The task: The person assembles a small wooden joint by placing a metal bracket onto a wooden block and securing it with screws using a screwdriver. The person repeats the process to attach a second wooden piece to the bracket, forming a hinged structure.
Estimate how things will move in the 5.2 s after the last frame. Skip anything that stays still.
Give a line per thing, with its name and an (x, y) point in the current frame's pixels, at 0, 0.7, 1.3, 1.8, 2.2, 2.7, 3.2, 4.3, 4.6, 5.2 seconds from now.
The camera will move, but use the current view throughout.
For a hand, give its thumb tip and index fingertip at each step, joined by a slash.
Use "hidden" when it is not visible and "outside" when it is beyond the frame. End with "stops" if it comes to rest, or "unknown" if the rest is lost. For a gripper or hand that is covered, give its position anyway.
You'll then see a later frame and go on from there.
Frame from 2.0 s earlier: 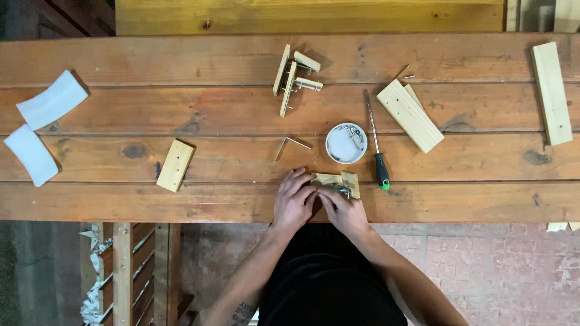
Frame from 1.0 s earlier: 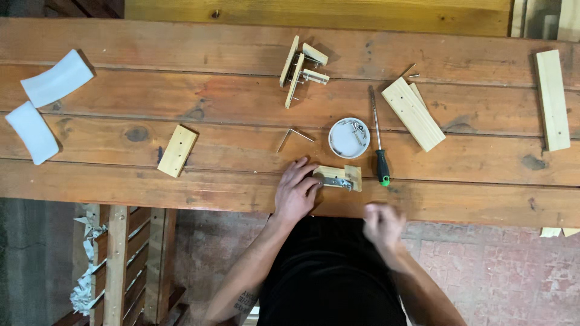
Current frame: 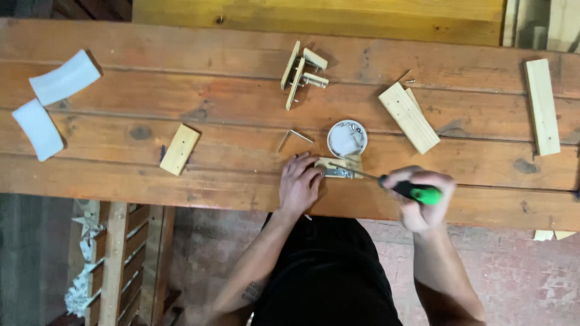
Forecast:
screwdriver with black and green handle: (382, 181) (354, 181) (345, 182) (343, 183) (345, 179) (349, 176) (349, 175) (348, 179) (353, 182) (355, 174)
right hand: (410, 204)/(423, 174) (372, 198)/(357, 178) (365, 198)/(345, 193) (358, 206)/(338, 195) (350, 199)/(341, 189) (353, 202)/(345, 193) (361, 195)/(340, 188) (351, 199)/(344, 189) (348, 200)/(350, 182) (364, 184)/(355, 180)

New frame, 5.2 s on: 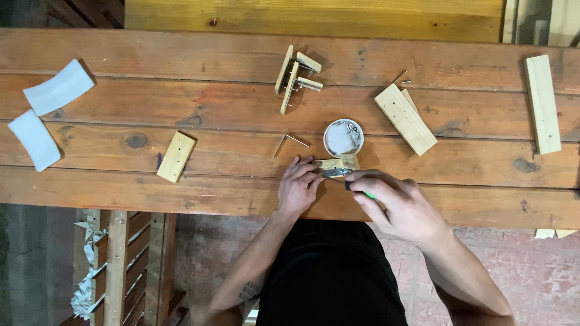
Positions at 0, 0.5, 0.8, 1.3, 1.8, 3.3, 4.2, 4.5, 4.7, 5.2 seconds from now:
screwdriver with black and green handle: (348, 184) (339, 189) (337, 189) (342, 191) (343, 193) (338, 200) (338, 197) stops
right hand: (358, 193)/(349, 189) (336, 200)/(337, 196) (345, 210)/(337, 194) (344, 202)/(346, 186) (352, 202)/(344, 195) (334, 212)/(335, 198) (330, 210)/(325, 199) (344, 208)/(341, 194) (328, 208)/(335, 194) (340, 204)/(329, 189)

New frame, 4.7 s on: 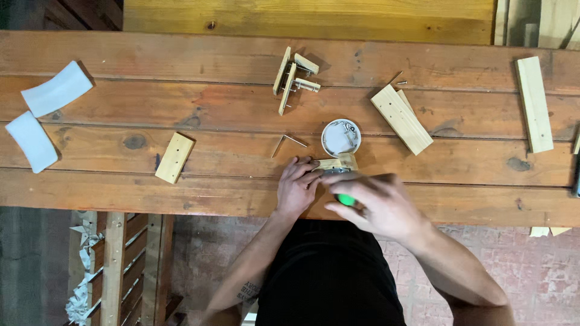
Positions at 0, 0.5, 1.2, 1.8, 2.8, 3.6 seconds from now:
screwdriver with black and green handle: (337, 190) (337, 191) (370, 180) (381, 148) (394, 138) (394, 138)
wooden block joint with metal bracket: (334, 165) (335, 168) (335, 167) (337, 167) (336, 168) (315, 123)
left hand: (323, 178)/(322, 173) (324, 178)/(321, 172) (325, 177)/(321, 171) (325, 177)/(321, 174) (318, 184)/(312, 162) (293, 141)/(294, 127)
right hand: (327, 207)/(332, 193) (338, 202)/(327, 188) (379, 207)/(384, 195) (370, 186)/(362, 178) (343, 172)/(355, 162) (330, 133)/(338, 119)

